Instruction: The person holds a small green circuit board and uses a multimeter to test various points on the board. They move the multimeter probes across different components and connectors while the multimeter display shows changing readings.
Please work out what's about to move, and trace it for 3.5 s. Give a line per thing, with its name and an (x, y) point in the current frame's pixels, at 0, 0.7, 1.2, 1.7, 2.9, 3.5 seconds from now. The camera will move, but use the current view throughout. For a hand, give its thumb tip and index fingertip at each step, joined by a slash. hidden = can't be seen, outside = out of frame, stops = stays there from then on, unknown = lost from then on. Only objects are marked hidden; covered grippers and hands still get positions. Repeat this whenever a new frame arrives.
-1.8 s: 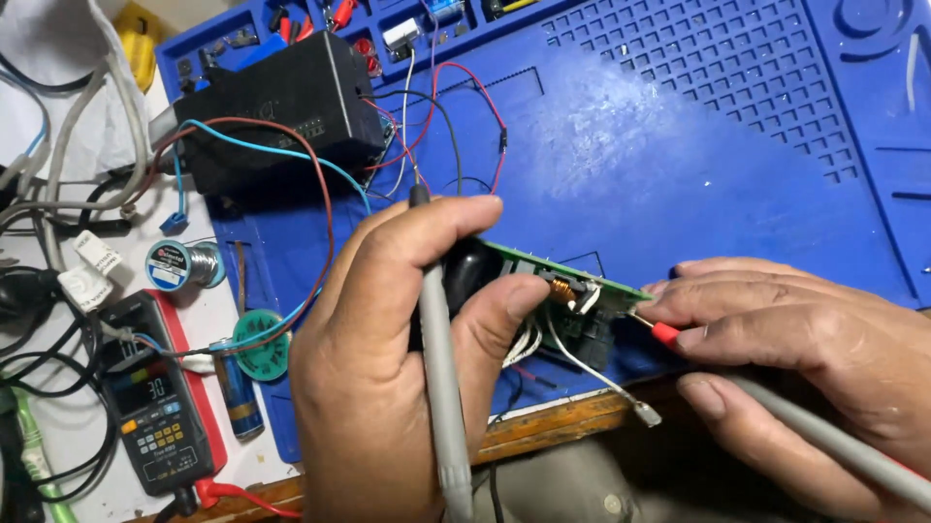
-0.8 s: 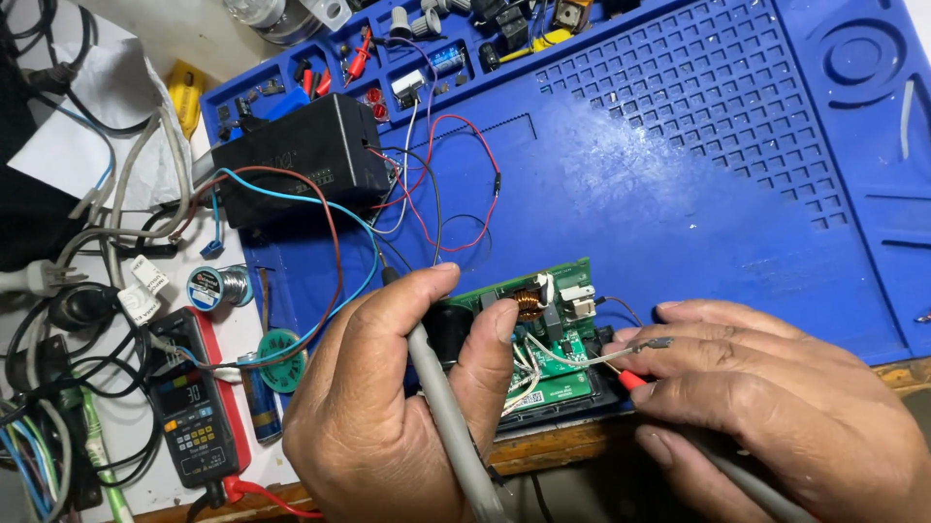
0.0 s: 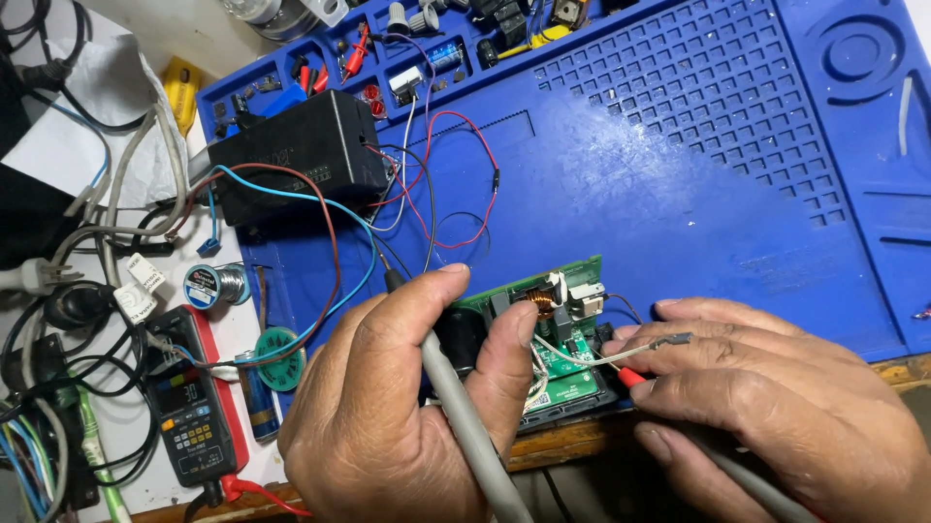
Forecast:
green circuit board: (535, 340) (539, 343) (530, 337) (523, 346) (508, 345) (519, 335)
gray multimeter probe with red tip: (730, 465) (734, 464) (735, 461) (737, 456) (764, 408) (754, 399)
gray multimeter probe with black tip: (455, 407) (457, 410) (440, 400) (436, 418) outside (528, 491)
left hand: (524, 288)/(455, 274) (529, 306)/(461, 279) (503, 305)/(446, 276) (502, 333)/(440, 299) (562, 511)/(534, 472) (577, 416)/(532, 407)
right hand: (644, 431)/(633, 403) (647, 438)/(634, 398) (655, 434)/(637, 395) (654, 432)/(644, 383) (676, 383)/(655, 356) (662, 376)/(640, 348)

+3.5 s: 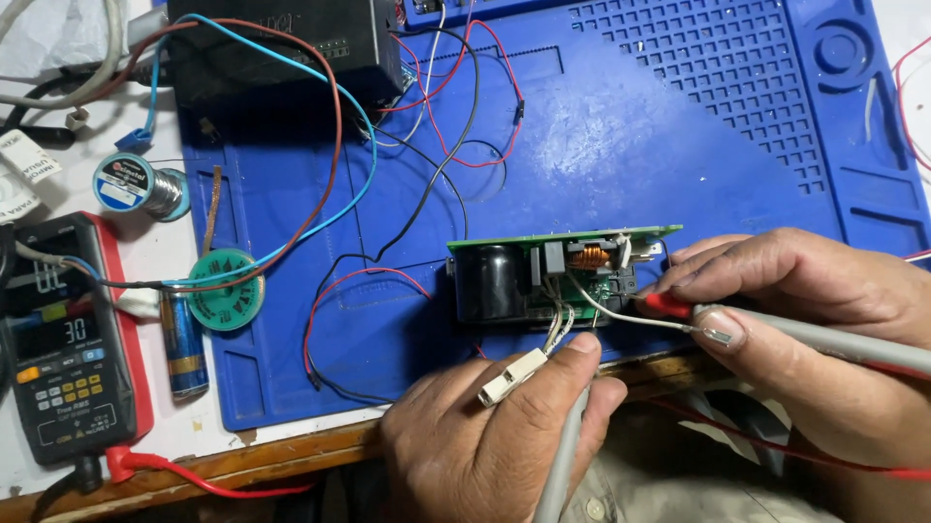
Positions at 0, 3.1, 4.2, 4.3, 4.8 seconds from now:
green circuit board: (553, 278) (562, 289) (546, 298) stops
gray multimeter probe with black tip: (567, 443) (548, 468) (556, 454) stops
left hand: (612, 366)/(585, 344) (596, 386)/(575, 363) (601, 381)/(578, 359) stops

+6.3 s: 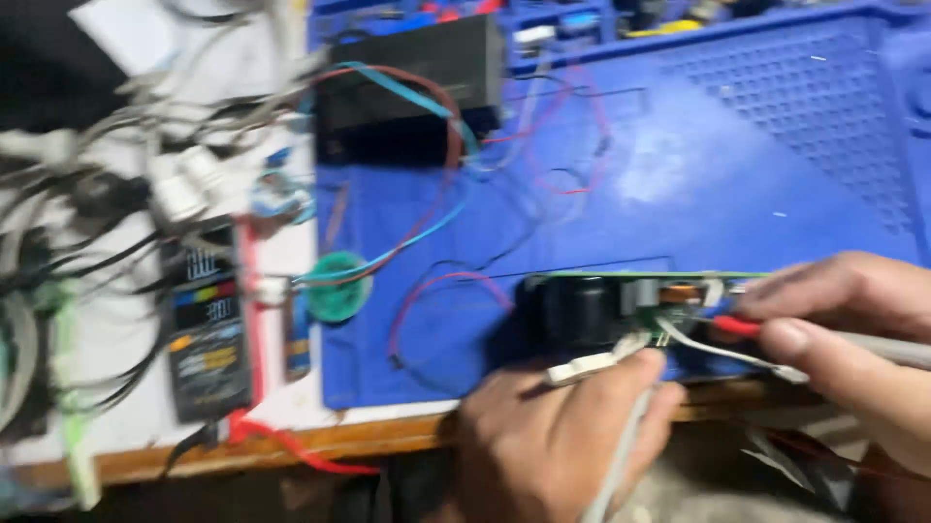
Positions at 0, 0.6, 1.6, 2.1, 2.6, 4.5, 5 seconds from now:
green circuit board: (640, 308) (626, 315) (628, 310) (634, 310) (633, 313) (597, 301) (590, 316)
gray multimeter probe with red tip: (866, 347) (899, 367) (901, 384) (894, 389) (886, 398) hidden hidden
gray multimeter probe with black tip: (626, 443) (638, 421) (625, 404) (646, 391) (642, 394) hidden hidden
left hand: (677, 386)/(654, 362) (665, 392)/(647, 362) (639, 407)/(651, 337) (699, 388)/(648, 342) (699, 388)/(649, 347) (652, 434)/(647, 361) (643, 448)/(651, 390)
right hand: (770, 336)/(747, 323) (783, 346)/(748, 328) (790, 365)/(762, 336) (784, 368)/(752, 337) (781, 382)/(746, 347) unknown

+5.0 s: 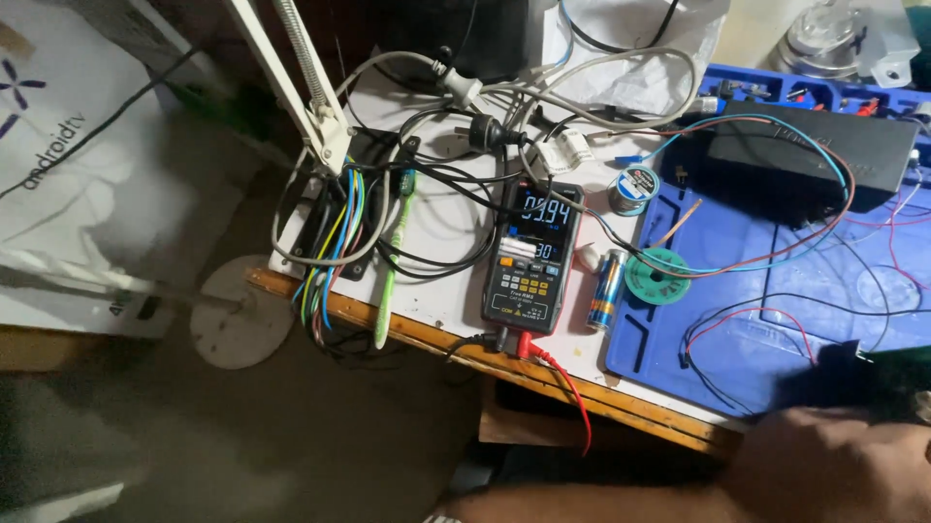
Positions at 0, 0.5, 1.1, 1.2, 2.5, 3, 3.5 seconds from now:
green circuit board: (902, 388) outside outside outside outside outside outside
left hand: outside outside outside (921, 491)/outside outside outside outside

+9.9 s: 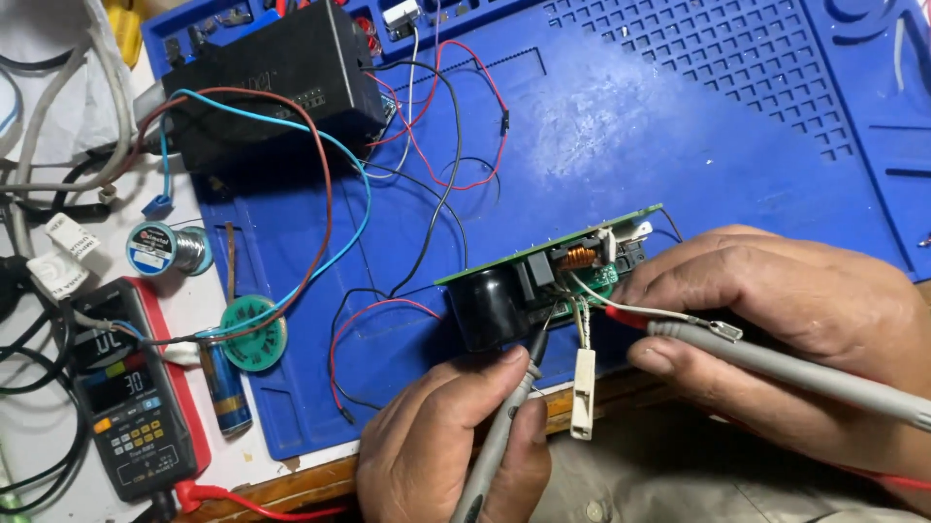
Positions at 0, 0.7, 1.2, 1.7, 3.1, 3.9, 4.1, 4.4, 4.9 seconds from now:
green circuit board: (541, 283) (548, 287) (550, 283) (556, 288) (568, 274) (540, 230) (536, 215) (530, 206) (536, 204)
gray multimeter probe with red tip: (756, 360) (764, 366) (786, 361) (773, 343) (742, 319) (810, 395) (800, 394) (785, 385) (787, 383)
gray multimeter probe with black tip: (495, 443) (491, 454) (480, 472) (479, 494) (478, 500) (447, 296) (441, 279) (438, 272) (442, 264)
left hand: (531, 398)/(521, 356) (535, 408)/(518, 362) (527, 410)/(517, 369) (521, 423)/(507, 391) (518, 430)/(502, 399) (512, 265)/(477, 196) (510, 251)/(463, 170) (503, 245)/(450, 155) (495, 240)/(441, 146)
right hand: (640, 353)/(626, 319) (638, 352)/(626, 321) (638, 348)/(631, 319) (655, 331)/(636, 302) (665, 318)/(650, 285) (721, 384)/(708, 328) (714, 389)/(708, 333) (708, 397)/(702, 338) (713, 393)/(717, 333)

